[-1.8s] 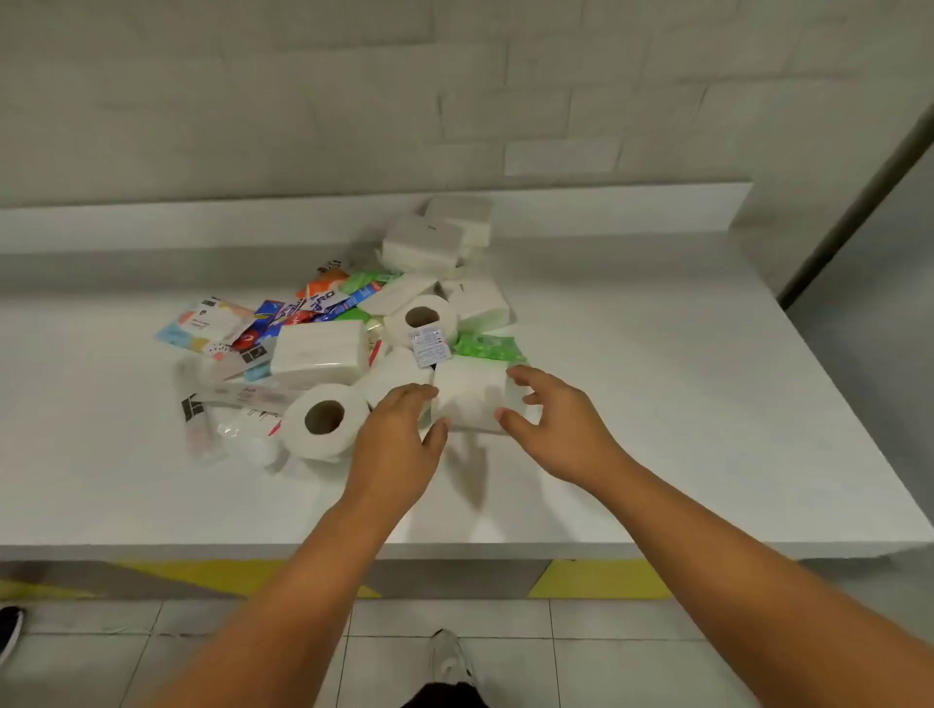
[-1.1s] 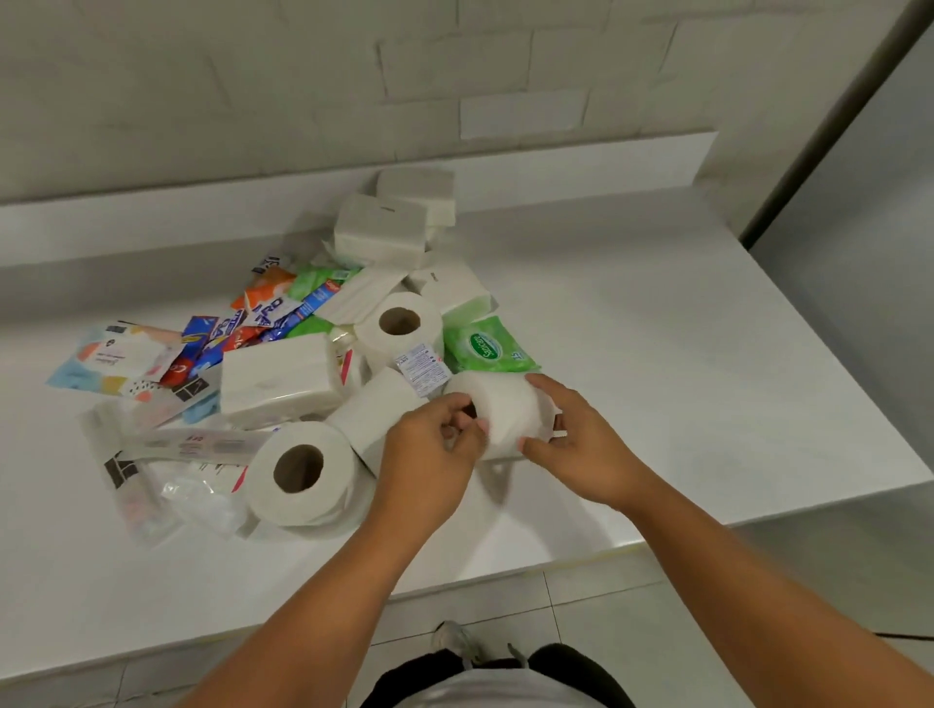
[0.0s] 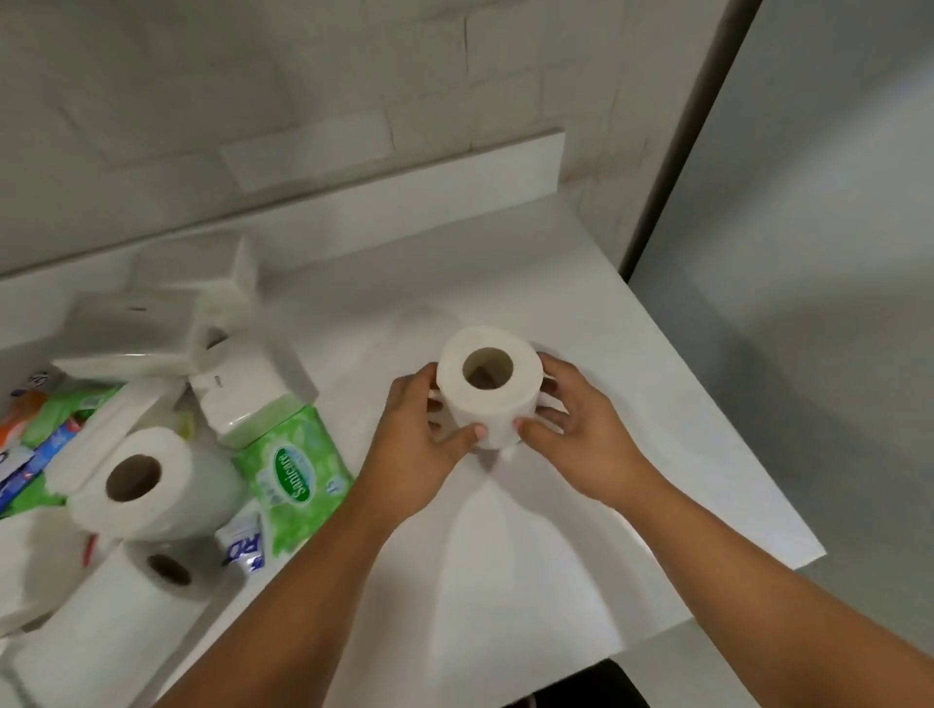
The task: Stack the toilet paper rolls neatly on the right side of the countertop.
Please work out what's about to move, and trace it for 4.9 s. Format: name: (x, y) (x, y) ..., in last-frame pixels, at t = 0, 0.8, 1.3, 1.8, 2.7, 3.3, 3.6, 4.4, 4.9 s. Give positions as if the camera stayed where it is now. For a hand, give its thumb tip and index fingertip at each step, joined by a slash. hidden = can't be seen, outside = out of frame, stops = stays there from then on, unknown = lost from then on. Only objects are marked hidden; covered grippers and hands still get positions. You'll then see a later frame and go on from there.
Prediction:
white toilet paper roll: (489, 384) (528, 205) (524, 193) stops
white toilet paper roll: (158, 488) (158, 488) (158, 488) (158, 488) (170, 481) (148, 477) (235, 453) (538, 327) (562, 238)
left hand: (484, 427)/(453, 366) (538, 219)/(503, 192) (534, 208)/(499, 182) (477, 256)/(446, 233) (122, 521)/(100, 486) (143, 511)/(104, 464) (213, 489)/(196, 456) (550, 342)/(517, 273) (576, 259)/(549, 206)
right hand: (514, 421)/(521, 356) (540, 215)/(541, 186) (538, 204)/(539, 175) (529, 259)/(536, 223) (174, 541)/(171, 453) (134, 519)/(165, 442) (253, 492)/(249, 407) (565, 352)/(557, 295) (578, 251)/(574, 209)

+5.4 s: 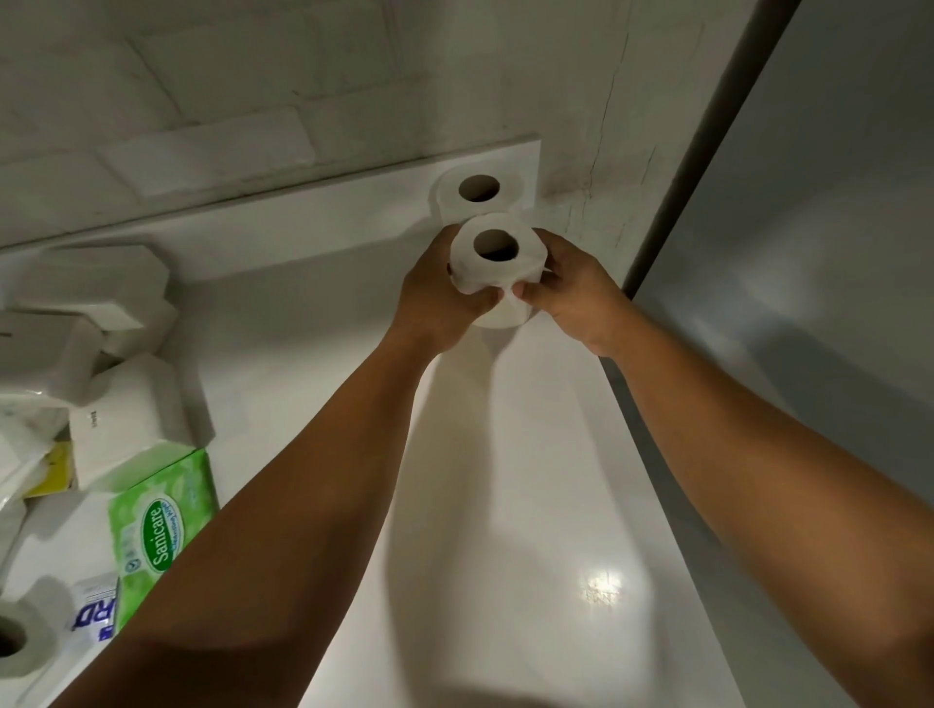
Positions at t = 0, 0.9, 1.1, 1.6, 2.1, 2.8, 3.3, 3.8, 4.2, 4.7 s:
white toilet paper roll: (17, 650) (17, 650) (17, 650) (4, 653) (12, 646) (106, 567) (387, 426) (473, 183) (485, 146) (484, 145)
left hand: (504, 292)/(481, 228) (242, 429)/(223, 366) (164, 522)/(154, 469) outside outside outside (356, 510)/(316, 393) (482, 218)/(433, 135) (495, 174)/(461, 89) (479, 173)/(469, 101)
right hand: (511, 287)/(514, 239) (295, 416)/(286, 345) (218, 502)/(206, 442) outside outside outside/(10, 596) (359, 503)/(375, 419) (496, 191)/(508, 147) (505, 153)/(511, 120) (503, 159)/(505, 117)

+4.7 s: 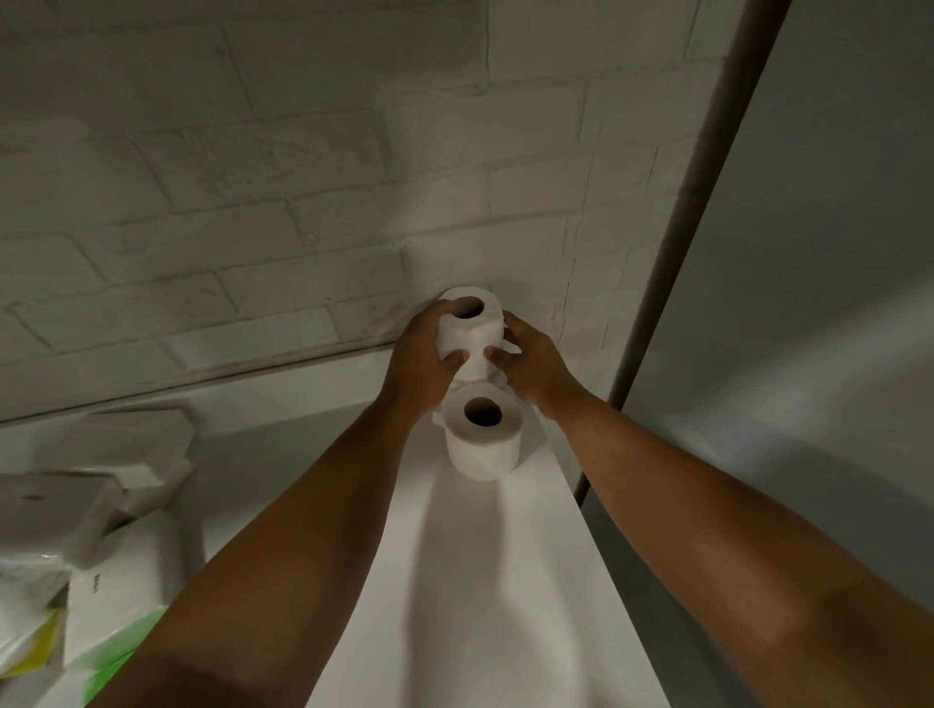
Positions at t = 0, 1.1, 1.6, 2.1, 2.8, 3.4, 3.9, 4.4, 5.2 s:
white toilet paper roll: outside outside outside outside outside (429, 526) (478, 380) (479, 384) (488, 382)
left hand: (468, 355)/(460, 307) outside/(81, 679) outside outside outside (399, 601)/(382, 484) (510, 409)/(455, 350) (513, 413)/(462, 363) (425, 345)/(479, 351)
right hand: (487, 347)/(487, 316) outside/(157, 637) outside outside outside (459, 556)/(461, 489) (510, 370)/(493, 362) (523, 367)/(498, 365) (521, 334)/(488, 349)

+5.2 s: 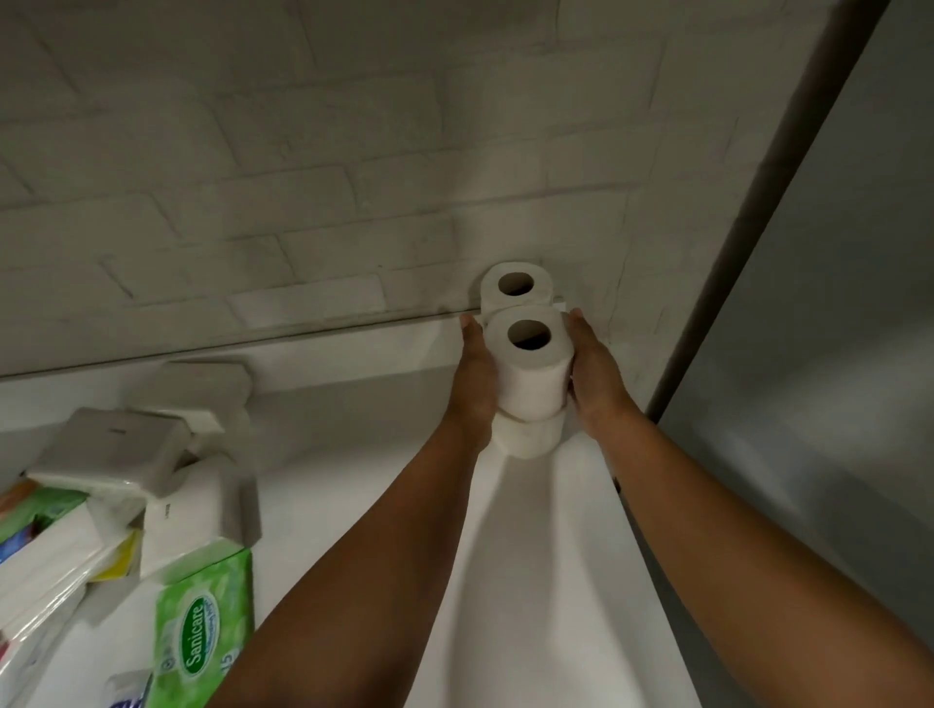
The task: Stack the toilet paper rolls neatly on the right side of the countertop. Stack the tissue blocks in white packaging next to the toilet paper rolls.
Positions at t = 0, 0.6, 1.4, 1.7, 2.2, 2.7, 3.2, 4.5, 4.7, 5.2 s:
white wrapped tissue block: (111, 451) (111, 451) (112, 453) (123, 458) (155, 466) (333, 457) (413, 385) (419, 379) stops
left hand: (470, 318)/(523, 328) (338, 413)/(342, 394) (33, 483)/(28, 460) (50, 457)/(58, 456) (80, 486)/(68, 479) (296, 476)/(275, 463) (387, 397)/(373, 392) (318, 427)/(310, 404) (230, 483)/(227, 452) (164, 510)/(172, 477)
right hand: (568, 312)/(533, 326) (398, 409)/(392, 380) (83, 498)/(127, 464) (100, 487)/(122, 494) (144, 480)/(177, 443) (348, 463)/(361, 449) (431, 401)/(437, 377) (358, 436)/(387, 396) (278, 486)/(295, 454) (98, 595)/(209, 515)

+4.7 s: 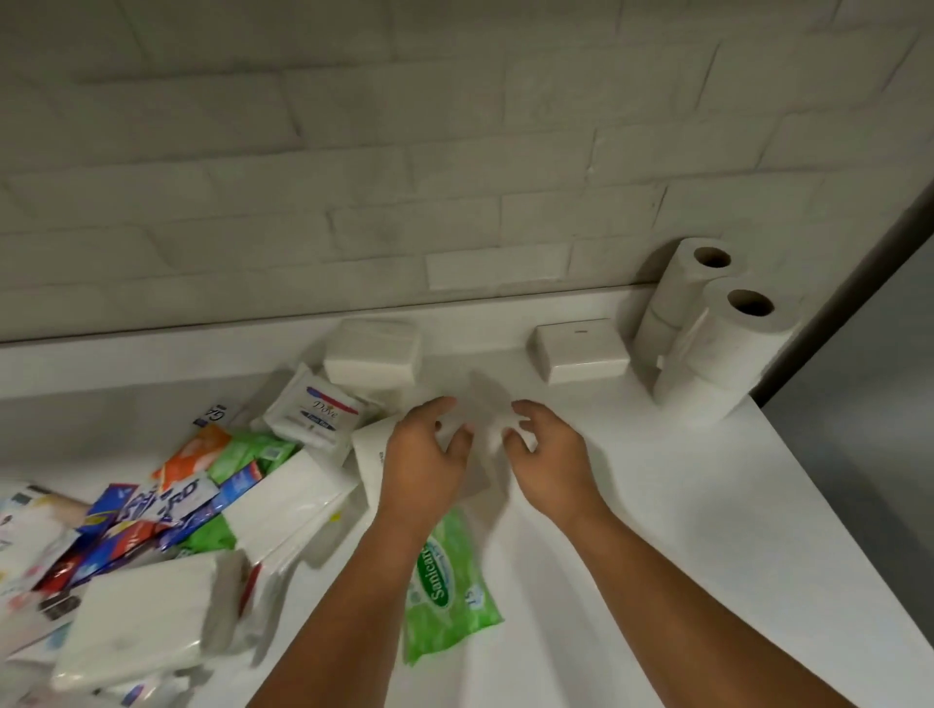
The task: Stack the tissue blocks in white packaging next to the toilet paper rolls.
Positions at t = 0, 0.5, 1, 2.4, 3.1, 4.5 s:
white wrapped tissue block: (375, 455) (403, 462) (404, 460) (611, 403) (602, 392) (603, 391)
left hand: (469, 427)/(453, 399) (381, 453)/(377, 425) (371, 426)/(372, 426) (600, 423)/(580, 396) (605, 422)/(564, 367) (384, 388)/(374, 368)
right hand: (507, 433)/(512, 405) (350, 526)/(426, 460) (369, 523)/(431, 446) (645, 409)/(654, 400) (625, 386)/(622, 371) (441, 386)/(442, 378)

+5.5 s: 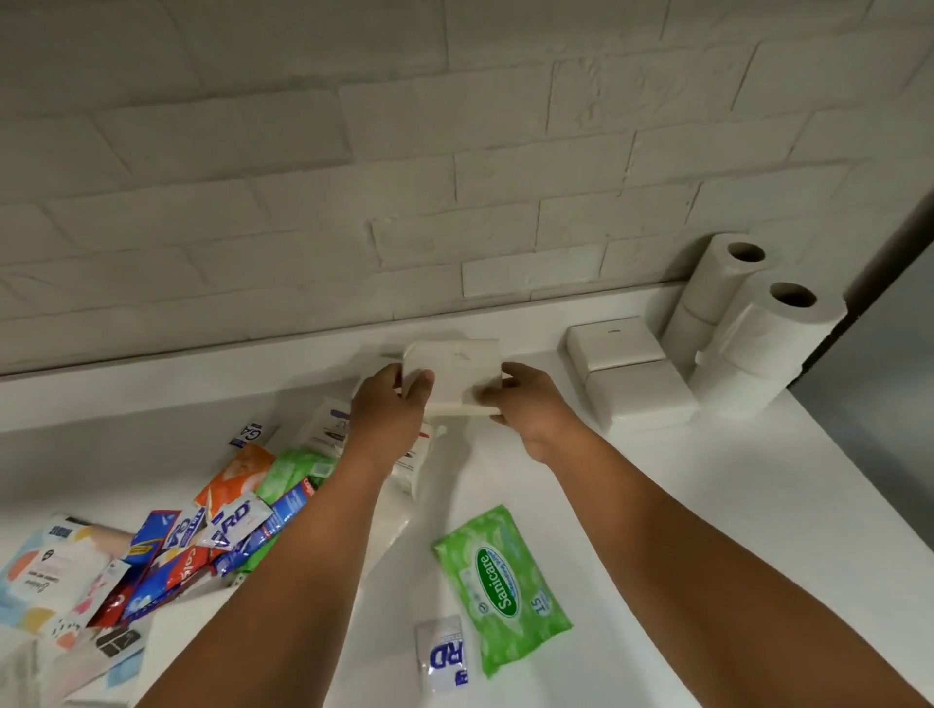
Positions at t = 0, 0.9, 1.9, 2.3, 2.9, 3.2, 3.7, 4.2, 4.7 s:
white wrapped tissue block: (452, 377) (626, 334) (630, 328) stops
white wrapped tissue block: (430, 393) (430, 393) (430, 393) (430, 393) (411, 387) (408, 384) (472, 377) (616, 379) (654, 364)
left hand: (425, 368)/(422, 386) (603, 341)/(603, 351) (610, 326)/(603, 345) (539, 367)/(528, 356) (385, 381)/(369, 366) (393, 384)/(376, 376) (460, 369)/(429, 372) (590, 377)/(566, 376) (631, 361)/(605, 366)
right hand: (476, 398)/(480, 383) (660, 335)/(645, 330) (654, 324)/(665, 297) (598, 349)/(599, 324) (441, 406)/(453, 399) (425, 387)/(435, 395) (486, 377)/(492, 371) (637, 375)/(630, 369) (687, 353)/(673, 368)

